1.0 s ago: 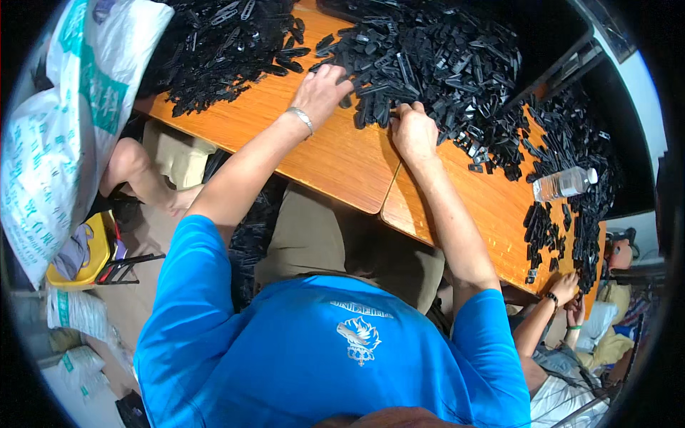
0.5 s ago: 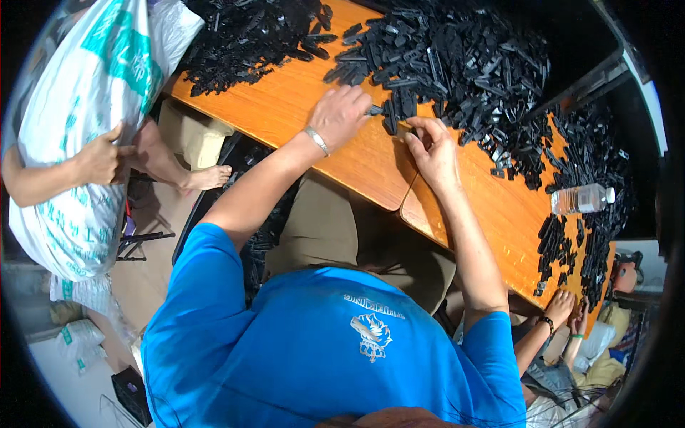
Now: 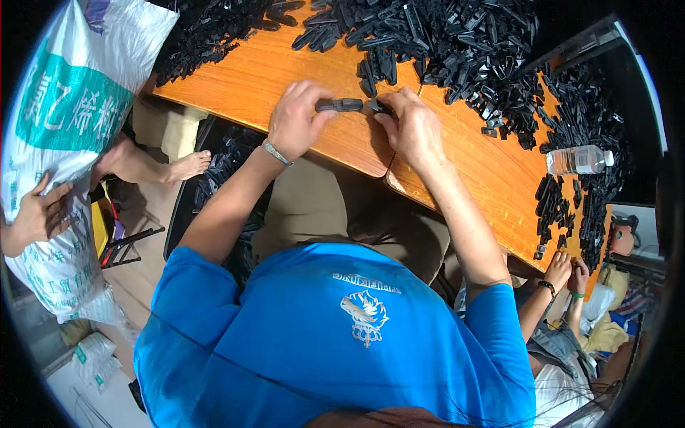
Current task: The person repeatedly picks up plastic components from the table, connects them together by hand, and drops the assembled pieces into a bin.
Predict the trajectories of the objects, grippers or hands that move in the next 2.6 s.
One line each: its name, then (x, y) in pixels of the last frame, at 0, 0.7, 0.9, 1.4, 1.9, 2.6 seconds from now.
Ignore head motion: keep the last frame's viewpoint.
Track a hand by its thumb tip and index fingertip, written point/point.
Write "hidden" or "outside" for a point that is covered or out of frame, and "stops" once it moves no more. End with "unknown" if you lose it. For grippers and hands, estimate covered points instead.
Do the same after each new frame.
small black plastic clip: (377, 106) (375, 109) (369, 110) (346, 115) hidden hidden
long black plastic piece: (367, 79) (367, 79) (367, 79) (367, 79) (367, 79) (379, 87)
left hand: (332, 113)/(332, 94) (335, 110)/(344, 98) (334, 122)/(338, 106) (330, 118)/(325, 108) (266, 125)/(273, 111) (364, 93)/(373, 81)
right hand: (381, 117)/(382, 104) (379, 121)/(381, 105) (374, 123)/(376, 108) (351, 120)/(348, 105) (402, 104)/(400, 99) (479, 110)/(480, 98)

